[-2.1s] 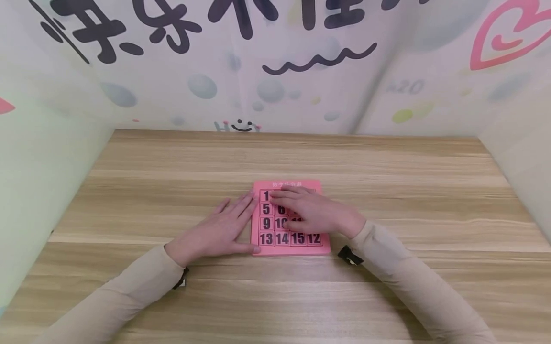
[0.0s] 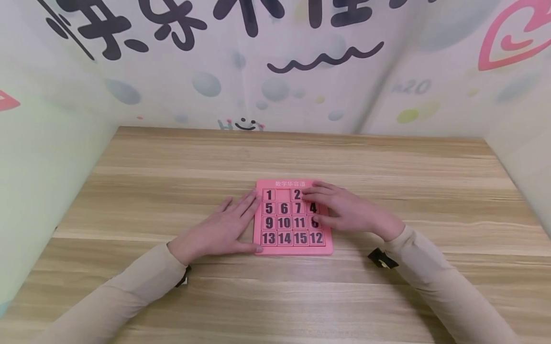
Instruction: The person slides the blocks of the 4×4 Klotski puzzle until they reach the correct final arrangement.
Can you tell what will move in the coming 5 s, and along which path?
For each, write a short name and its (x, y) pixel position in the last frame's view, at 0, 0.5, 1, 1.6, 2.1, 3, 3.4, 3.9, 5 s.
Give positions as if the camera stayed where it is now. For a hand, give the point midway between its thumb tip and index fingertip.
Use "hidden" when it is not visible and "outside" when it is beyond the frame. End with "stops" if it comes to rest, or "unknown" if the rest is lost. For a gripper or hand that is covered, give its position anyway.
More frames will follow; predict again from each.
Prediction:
pink number 2 tile: (297, 194) (296, 195) (289, 195) (283, 194) stops
pink number 3 tile: hidden hidden hidden hidden hidden (312, 195) (312, 195) (311, 194) (297, 195)
right hand: (306, 207) (305, 207) (299, 209) (293, 209) (296, 207) (312, 204) (320, 205) (321, 207) (308, 208)

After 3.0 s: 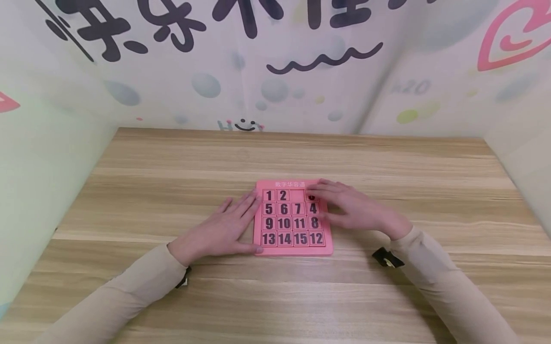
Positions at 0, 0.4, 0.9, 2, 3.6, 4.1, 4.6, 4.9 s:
pink number 3 tile: (312, 196) (312, 196) (311, 195) (297, 196) stops
pink number 4 tile: (313, 209) (313, 209) (313, 209) (313, 209) (313, 209) (313, 209) (312, 201) (312, 196)
right hand: (312, 205) (320, 206) (320, 208) (308, 209) (320, 223) (322, 222) unknown

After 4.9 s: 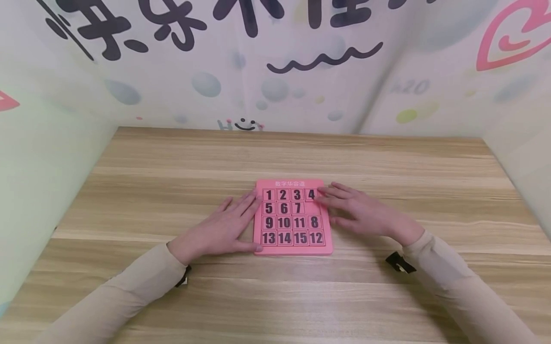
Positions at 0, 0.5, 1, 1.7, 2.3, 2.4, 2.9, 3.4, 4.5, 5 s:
pink number 8 tile: (314, 223) (314, 223) (314, 223) (314, 223) (315, 222) (314, 222) (314, 217) (314, 214) (312, 208) (313, 208)

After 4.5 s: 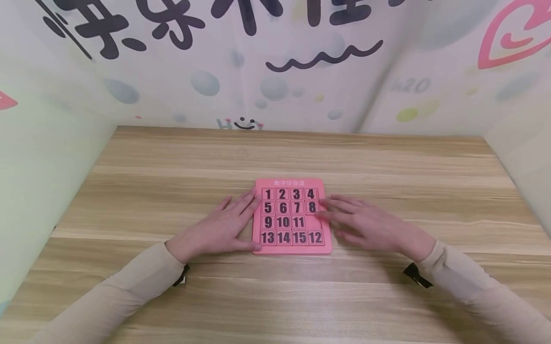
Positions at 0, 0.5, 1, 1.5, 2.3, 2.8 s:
pink number 12 tile: (315, 237) (315, 237) (315, 237) (315, 238) (315, 229) (314, 222)
right hand: (325, 223) (324, 225) (326, 235) (331, 252) (330, 247) (327, 239)

